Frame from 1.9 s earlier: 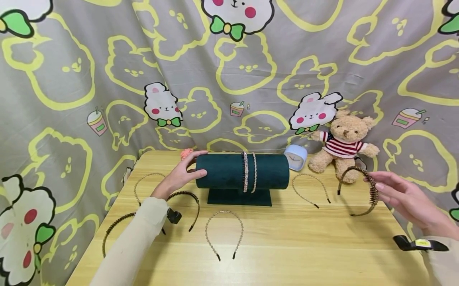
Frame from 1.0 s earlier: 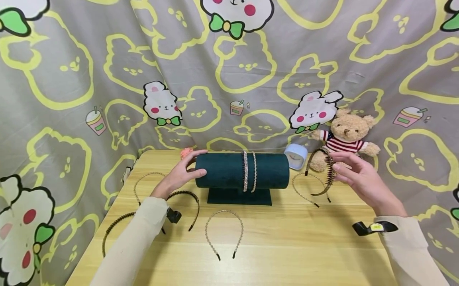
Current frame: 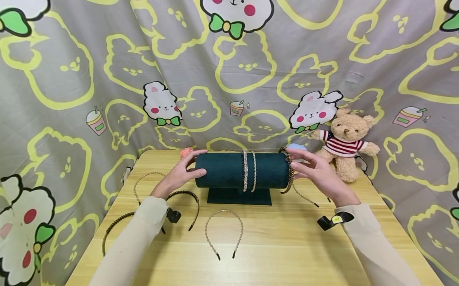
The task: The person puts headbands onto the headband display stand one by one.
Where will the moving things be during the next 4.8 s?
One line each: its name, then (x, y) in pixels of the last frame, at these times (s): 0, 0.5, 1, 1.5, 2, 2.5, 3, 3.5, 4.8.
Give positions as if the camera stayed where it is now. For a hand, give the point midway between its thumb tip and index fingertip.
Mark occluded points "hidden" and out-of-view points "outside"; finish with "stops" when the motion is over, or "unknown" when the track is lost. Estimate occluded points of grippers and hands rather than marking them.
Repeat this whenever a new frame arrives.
brown toothed headband: (290, 168) (284, 170) (282, 169) (270, 170) (264, 170) stops
right hand: (291, 157) (287, 159) (284, 161) (272, 162) (264, 161) (270, 159) (294, 154) (299, 171) (296, 198)

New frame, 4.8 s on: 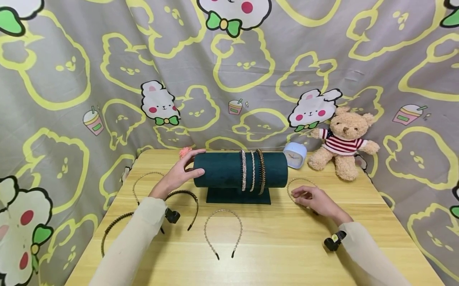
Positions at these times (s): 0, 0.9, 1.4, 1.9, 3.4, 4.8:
thin pearl headband: (300, 179) (299, 182) (298, 182) (298, 185) (321, 182) (323, 178)
right hand: (295, 197) (309, 180) (309, 182) (307, 188) (327, 187) (327, 183)

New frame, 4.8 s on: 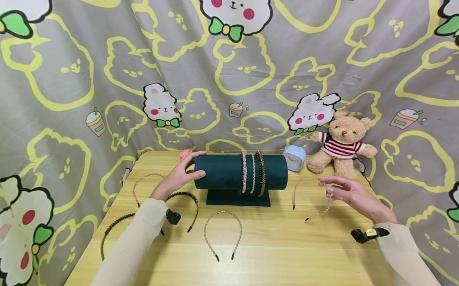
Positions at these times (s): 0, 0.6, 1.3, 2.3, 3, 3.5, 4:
thin pearl headband: (323, 180) (315, 171) (299, 167) (282, 170) (281, 171) (274, 171) (271, 171)
right hand: (326, 185) (317, 177) (301, 170) (288, 163) (283, 165) (275, 165) (271, 165)

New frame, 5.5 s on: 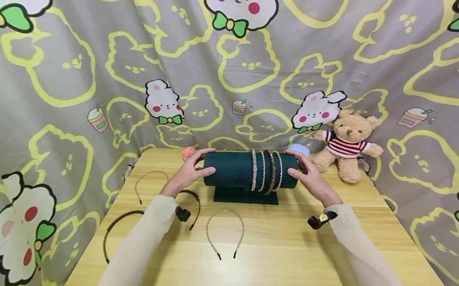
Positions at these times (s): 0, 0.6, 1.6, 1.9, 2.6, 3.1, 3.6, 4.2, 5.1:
dark bronze toothed headband: (128, 213) (128, 213) (128, 213) (128, 213) (128, 213) (129, 212) (129, 208) (121, 201) (119, 187)
left hand: (213, 159) (215, 157) (145, 182) (132, 195) (130, 211) (130, 213) (128, 211) (118, 204) (115, 189)

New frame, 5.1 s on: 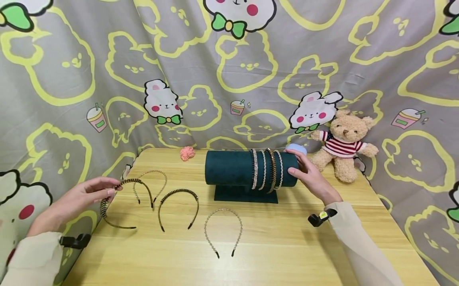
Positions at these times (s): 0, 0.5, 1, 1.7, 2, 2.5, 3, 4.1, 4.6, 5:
dark bronze toothed headband: (119, 185) (129, 171) (161, 166) (194, 163) (200, 164) (203, 165) (206, 166) (208, 167) (217, 167) (225, 168)
left hand: (114, 188) (130, 167) (162, 159) (195, 154) (200, 153) (204, 152) (208, 152) (209, 156) (218, 157) (227, 157)

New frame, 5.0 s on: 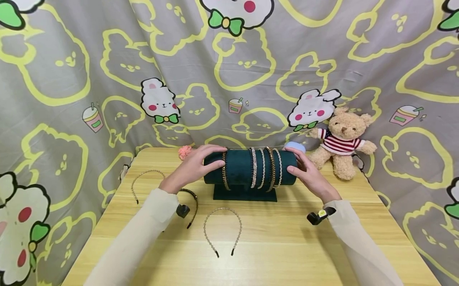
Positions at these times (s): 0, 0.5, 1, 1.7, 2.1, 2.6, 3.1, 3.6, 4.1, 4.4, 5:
dark bronze toothed headband: (224, 167) (234, 168) (240, 168) stops
black toothed headband: (181, 190) (181, 190) (181, 190) (181, 190) (181, 190) (181, 190) (181, 190) (178, 189) (179, 188) (178, 186) (172, 184)
left hand: (225, 157) (236, 157) (243, 158) (243, 157) (223, 153) (191, 165) (184, 184) (183, 189) (182, 190) (179, 187) (172, 186)

